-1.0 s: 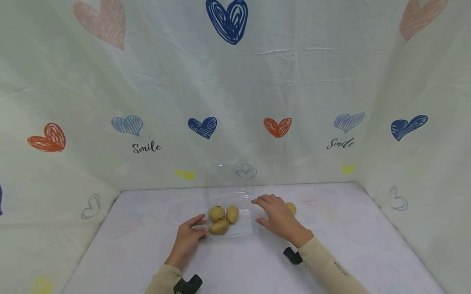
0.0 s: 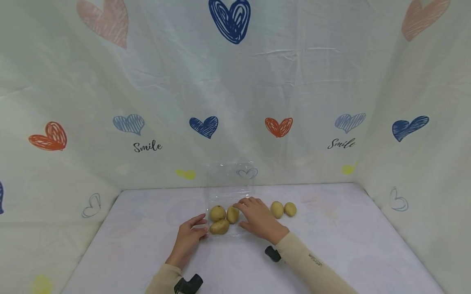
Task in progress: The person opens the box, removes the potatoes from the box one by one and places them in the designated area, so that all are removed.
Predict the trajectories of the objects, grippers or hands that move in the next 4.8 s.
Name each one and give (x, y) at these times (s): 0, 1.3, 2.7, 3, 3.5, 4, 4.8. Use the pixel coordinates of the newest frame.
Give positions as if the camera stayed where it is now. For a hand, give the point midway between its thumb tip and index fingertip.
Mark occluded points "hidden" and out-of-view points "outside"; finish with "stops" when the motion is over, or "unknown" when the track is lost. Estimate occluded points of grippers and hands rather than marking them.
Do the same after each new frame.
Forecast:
oval yellow potato: (233, 214) (234, 216) (237, 218) (237, 216) (245, 214) (257, 211) (276, 214)
right hand: (234, 218) (230, 220) (233, 220) (233, 219) (241, 218) (254, 214) (274, 218)

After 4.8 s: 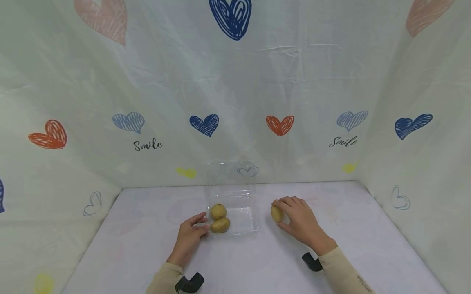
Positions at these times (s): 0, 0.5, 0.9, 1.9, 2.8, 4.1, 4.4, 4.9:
oval yellow potato: (277, 213) (283, 219) (286, 223) (284, 224) (283, 225) hidden hidden (284, 223)
right hand: (275, 216) (282, 222) (283, 226) (281, 228) (282, 227) (257, 219) (248, 220) (236, 222)

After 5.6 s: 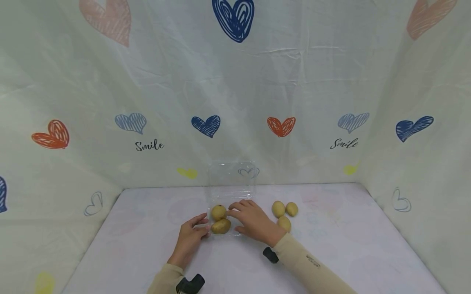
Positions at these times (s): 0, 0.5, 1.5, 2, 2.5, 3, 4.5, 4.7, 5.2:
long brownish potato: (221, 226) (221, 226) (221, 227) (223, 227) (227, 226) (230, 225) (237, 223) stops
right hand: (227, 225) (223, 226) (218, 232) (217, 232) (222, 230) (227, 229) (232, 224) stops

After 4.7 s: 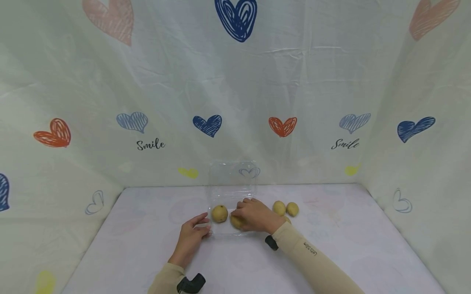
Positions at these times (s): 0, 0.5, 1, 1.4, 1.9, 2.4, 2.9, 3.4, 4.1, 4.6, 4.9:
long brownish potato: (238, 222) (239, 222) (241, 216) (250, 210) (267, 206) (283, 209) (296, 216) (301, 222) stops
right hand: (235, 224) (235, 226) (237, 219) (245, 214) (262, 209) (280, 211) (294, 218) (299, 224) (298, 227) (296, 225) (289, 222)

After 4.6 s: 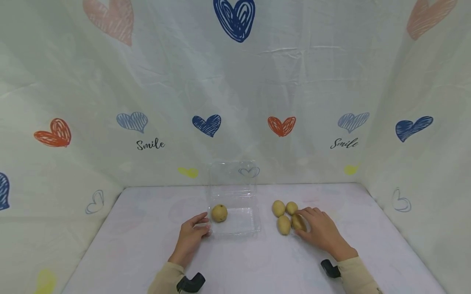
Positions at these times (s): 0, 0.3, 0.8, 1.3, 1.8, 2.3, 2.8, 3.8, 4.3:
right hand: (295, 224) (288, 221) (262, 220) (238, 216) (223, 216) (216, 217) stops

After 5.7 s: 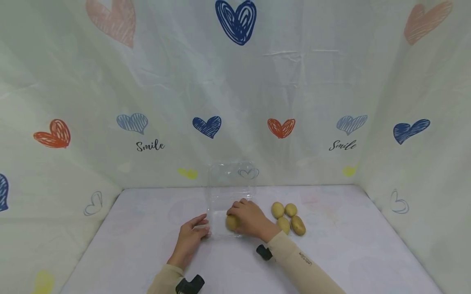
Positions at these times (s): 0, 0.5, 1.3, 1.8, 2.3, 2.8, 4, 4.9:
round potato with a dark spot: (233, 222) (243, 215) (269, 207) (281, 206) (293, 204) (301, 205) (305, 208) (307, 208)
right hand: (229, 224) (239, 219) (268, 210) (280, 209) (291, 208) (300, 208) (304, 210) (307, 211)

